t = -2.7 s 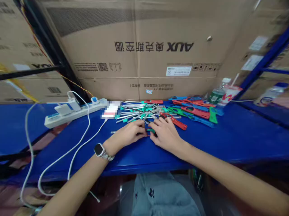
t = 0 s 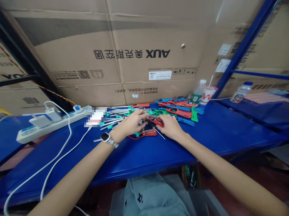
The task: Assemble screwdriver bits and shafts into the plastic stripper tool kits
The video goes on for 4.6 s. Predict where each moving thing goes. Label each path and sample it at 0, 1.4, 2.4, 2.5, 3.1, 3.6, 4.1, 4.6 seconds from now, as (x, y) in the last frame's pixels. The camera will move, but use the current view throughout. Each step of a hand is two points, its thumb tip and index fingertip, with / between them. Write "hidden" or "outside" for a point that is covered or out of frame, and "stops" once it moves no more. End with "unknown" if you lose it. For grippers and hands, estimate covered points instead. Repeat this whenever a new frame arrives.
red lighter body with inner mechanism: (144, 134) (144, 134) (140, 136) (140, 136) (142, 136) (135, 135) (137, 129) (135, 139)
red plastic shell half: (155, 121) (137, 131) (139, 133) (139, 133) (141, 134) (133, 134) (134, 126) (133, 137)
left hand: (146, 122)/(149, 121) (134, 137)/(134, 131) (136, 140)/(136, 134) (136, 141)/(136, 134) (139, 140)/(138, 132) (138, 140)/(134, 126) (126, 121)/(119, 136) (132, 110)/(134, 118)
right hand: (158, 125)/(157, 121) (141, 136)/(138, 130) (144, 137)/(142, 132) (143, 137)/(142, 132) (145, 136)/(142, 132) (133, 138)/(138, 134) (139, 126)/(145, 132) (133, 127)/(133, 132)

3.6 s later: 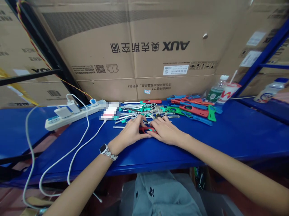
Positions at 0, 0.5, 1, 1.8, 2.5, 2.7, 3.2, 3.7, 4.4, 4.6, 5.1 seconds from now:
red lighter body with inner mechanism: (147, 130) (150, 124) (148, 134) (129, 117) (136, 119) (142, 118) (141, 120) (140, 121) (143, 118) stops
red plastic shell half: (147, 128) (150, 121) (149, 132) (129, 116) hidden hidden hidden hidden (144, 117) stops
metal tube with green collar: hidden hidden hidden hidden hidden (170, 102) (173, 101) (166, 104) (160, 103) (161, 105) (162, 106)
left hand: (151, 135)/(147, 121) (141, 116)/(134, 130) (148, 105)/(149, 113) (131, 115)/(128, 120) (139, 118)/(136, 122) (145, 117)/(143, 118) (146, 118)/(144, 122) (145, 118)/(143, 121) (144, 119)/(144, 110) (144, 120)/(145, 109) (147, 121)/(149, 110)
right hand: (147, 132)/(151, 129) (153, 122)/(158, 128) (148, 122)/(147, 127) (143, 109)/(143, 111) (158, 100)/(158, 102) (170, 97)/(169, 101) (172, 96)/(172, 100) (163, 98)/(166, 106) (148, 108)/(150, 109) (144, 115)/(147, 114) (142, 118)/(146, 118)

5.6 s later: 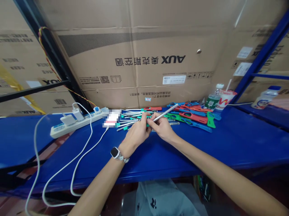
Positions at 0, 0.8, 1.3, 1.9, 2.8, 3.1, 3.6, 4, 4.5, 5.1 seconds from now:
red lighter body with inner mechanism: (148, 125) (148, 123) (150, 123) (155, 119) (150, 106) (149, 107) (154, 106) stops
red plastic shell half: (147, 124) (148, 122) (150, 122) (155, 118) (150, 105) (149, 106) (154, 106) stops
metal tube with green collar: (165, 113) (176, 106) (171, 102) (171, 93) hidden hidden (135, 107) stops
red plastic shell half: (196, 118) (196, 118) (196, 118) (196, 118) (196, 118) (196, 118) (196, 118) (196, 118) (189, 114) (187, 110)
left hand: (148, 128)/(150, 116) (144, 129)/(143, 130) (146, 129)/(146, 128) (153, 128)/(153, 128) (137, 106)/(141, 105) (139, 106)/(142, 108) (148, 110)/(150, 110) (173, 113)/(174, 113) (180, 116)/(181, 114) (178, 111)/(177, 110)
right hand: (146, 120)/(152, 123) (162, 109)/(165, 121) (160, 106)/(162, 119) (150, 123)/(150, 123) (153, 108)/(151, 105) (153, 108)/(151, 106) (160, 111)/(158, 111) (184, 116)/(181, 114) (191, 118)/(189, 115) (188, 114)/(187, 110)

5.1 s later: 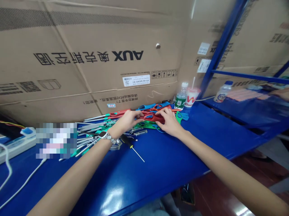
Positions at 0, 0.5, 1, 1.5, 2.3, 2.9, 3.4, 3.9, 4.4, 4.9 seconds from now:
red plastic shell half: (154, 119) (110, 142) (100, 162) (108, 162) (108, 160) (113, 163) (110, 164) (110, 164) (110, 164) (107, 166)
red plastic shell half: (154, 118) (105, 143) (88, 164) (96, 155) (76, 155) (118, 128) (119, 124) (125, 127) stops
clear lighter mechanism with metal shaft: hidden hidden hidden hidden hidden hidden hidden hidden (105, 149) (106, 158)
left hand: (144, 120)/(143, 118) (103, 143)/(101, 142) (93, 154)/(87, 164) (98, 158)/(91, 156) (82, 156)/(85, 148) (107, 172)/(106, 165) (90, 141)/(93, 138) (84, 136)/(88, 133) (84, 150)/(91, 147) (87, 162)/(81, 174)
right hand: (156, 121)/(155, 116) (127, 140)/(126, 137) (115, 157)/(117, 157) (122, 150)/(114, 149) (115, 160)/(114, 148) (122, 130)/(124, 132) (121, 130)/(118, 127) (115, 129)/(112, 129) (109, 156)/(109, 150) (107, 164)/(113, 163)

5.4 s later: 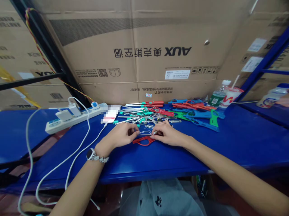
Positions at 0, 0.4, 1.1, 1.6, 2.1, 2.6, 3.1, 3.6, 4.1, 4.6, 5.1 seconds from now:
red plastic shell half: (148, 140) (149, 138) (150, 135) (153, 135) (153, 135) (152, 135) (152, 135) (155, 135) stops
clear lighter mechanism with metal shaft: (150, 133) (152, 134) (152, 135) (154, 134) (154, 132) (153, 132) (153, 132) (153, 132) (158, 132) stops
left hand: (139, 132)/(138, 135) (146, 143)/(146, 144) (148, 140)/(148, 139) (151, 138)/(150, 140) (152, 139)/(152, 137) (151, 137)/(147, 140) (152, 139)/(148, 138) (153, 139)/(151, 139) (153, 138)/(152, 140) (152, 138)/(151, 139) (154, 138)/(154, 135)
right hand: (150, 137)/(153, 138) (152, 137)/(154, 138) (152, 138)/(155, 140) (156, 137)/(153, 137) (154, 134)/(157, 136) (154, 134)/(156, 136) (154, 133)/(156, 136) (157, 132)/(153, 128) (158, 134)/(159, 133) (159, 135)/(156, 133) (159, 136)/(156, 134)

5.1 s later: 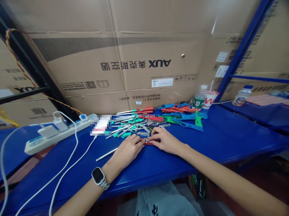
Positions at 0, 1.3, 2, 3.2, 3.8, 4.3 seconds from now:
red plastic shell half: (148, 143) (148, 140) (142, 141) (138, 141) stops
clear lighter mechanism with metal shaft: (148, 140) (147, 138) (145, 139) (138, 138) (136, 139) (136, 139)
left hand: (145, 145)/(145, 143) (146, 142)/(147, 139) (131, 145)/(133, 139) (133, 138)/(136, 141) stops
right hand: (150, 142)/(147, 141) (153, 142)/(147, 136) (151, 145)/(148, 137) (140, 138)/(141, 140) stops

